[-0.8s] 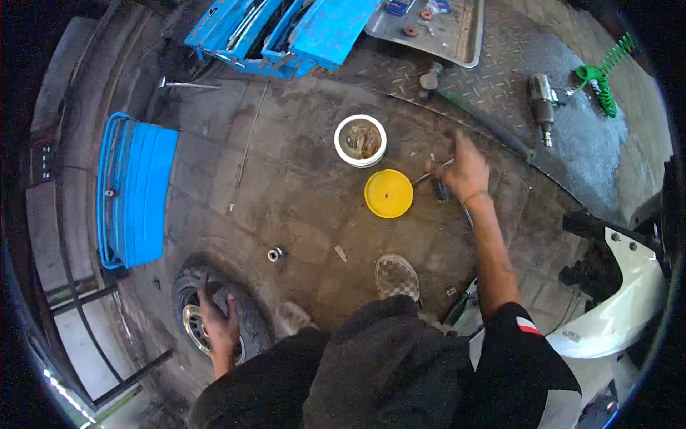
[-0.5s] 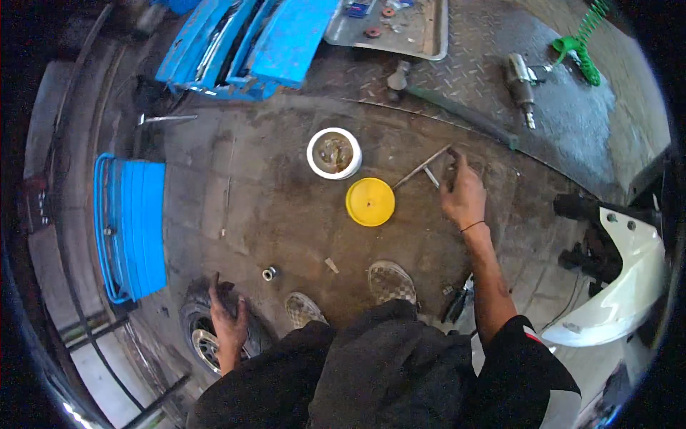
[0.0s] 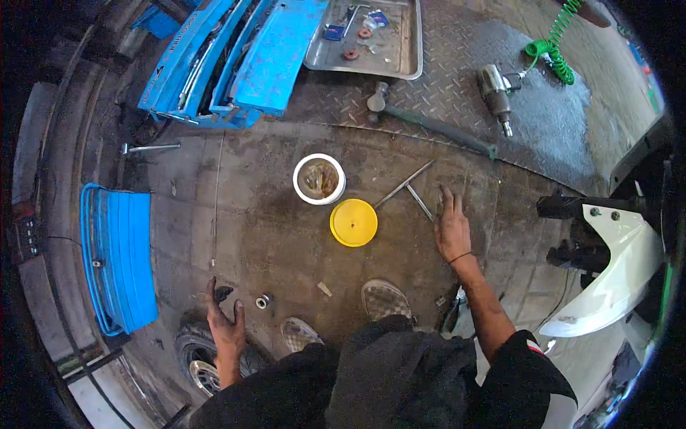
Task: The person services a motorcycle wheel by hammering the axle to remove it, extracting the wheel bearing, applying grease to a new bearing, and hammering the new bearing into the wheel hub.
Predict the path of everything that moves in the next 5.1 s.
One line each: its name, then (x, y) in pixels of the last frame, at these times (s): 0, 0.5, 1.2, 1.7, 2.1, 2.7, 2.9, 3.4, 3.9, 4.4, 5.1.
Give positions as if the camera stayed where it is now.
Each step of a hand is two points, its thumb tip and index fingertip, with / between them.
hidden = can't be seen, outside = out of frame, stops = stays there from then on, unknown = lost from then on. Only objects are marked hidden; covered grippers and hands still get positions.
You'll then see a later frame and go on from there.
metal T-handle wrench: (416, 197) (413, 207) (445, 181) (373, 27) (365, 26) hidden hidden hidden hidden hidden hidden
stubby yellow and black screwdriver: (428, 206) (449, 205) (474, 216) (398, 18) (382, 35) stops
green-handled ball-peen hammer: (429, 123) (429, 123) (429, 123) (429, 123) (423, 121) (387, 37) (377, 33) (364, 41) stops
steel socket: (263, 301) (263, 301) (263, 301) (263, 301) (263, 301) (263, 301) (267, 298) (277, 287) (228, 31) hidden hidden
left hand: (237, 304)/(212, 278) (236, 296)/(209, 270) (234, 303)/(205, 278) (236, 306)/(206, 284) (238, 309)/(211, 287) (245, 318)/(222, 300) (283, 308)/(258, 289) (280, 292)/(250, 269) (222, 325)/(198, 316) (232, 353)/(215, 350) (221, 313)/(200, 303)
right hand: (438, 224)/(447, 189) (442, 216)/(454, 181) (461, 218)/(481, 188) (386, 28)/(417, 7) (433, 136)/(445, 110) (401, 63)/(414, 48) (391, 40)/(397, 17) (285, 278)/(281, 257) (217, 48)/(227, 33) (238, 10)/(240, 3) (258, 41)/(264, 7)

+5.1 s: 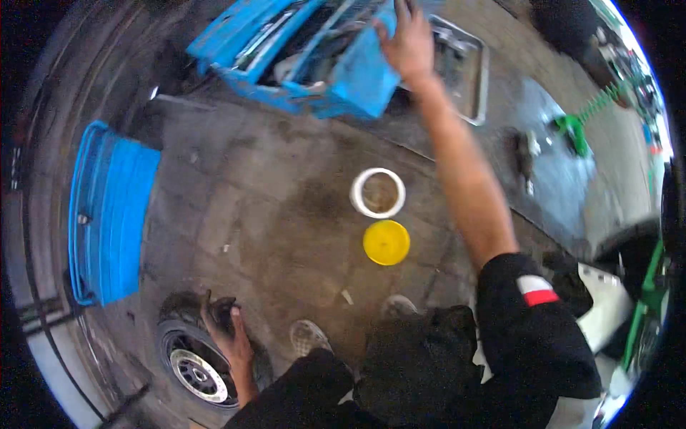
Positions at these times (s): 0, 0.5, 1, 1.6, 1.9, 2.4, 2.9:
black-handled pliers: (460, 324) (460, 324) (459, 327) (480, 355) (492, 353) hidden hidden
white grease tub: (377, 193) (377, 193) (377, 193) (377, 193) (377, 193) (273, 170) (239, 165)
left hand: (237, 311)/(209, 296) (363, 269)/(367, 245) (386, 287)/(384, 275) (358, 262)/(353, 250) (306, 271)/(297, 254) (209, 396)/(198, 392) (195, 404)/(200, 402)
right hand: (357, 34)/(376, 4) (383, 300)/(396, 269) (436, 344)/(463, 331) (458, 361)/(479, 355) (414, 291)/(443, 259) (276, 200)/(284, 147) (260, 319)/(250, 300)

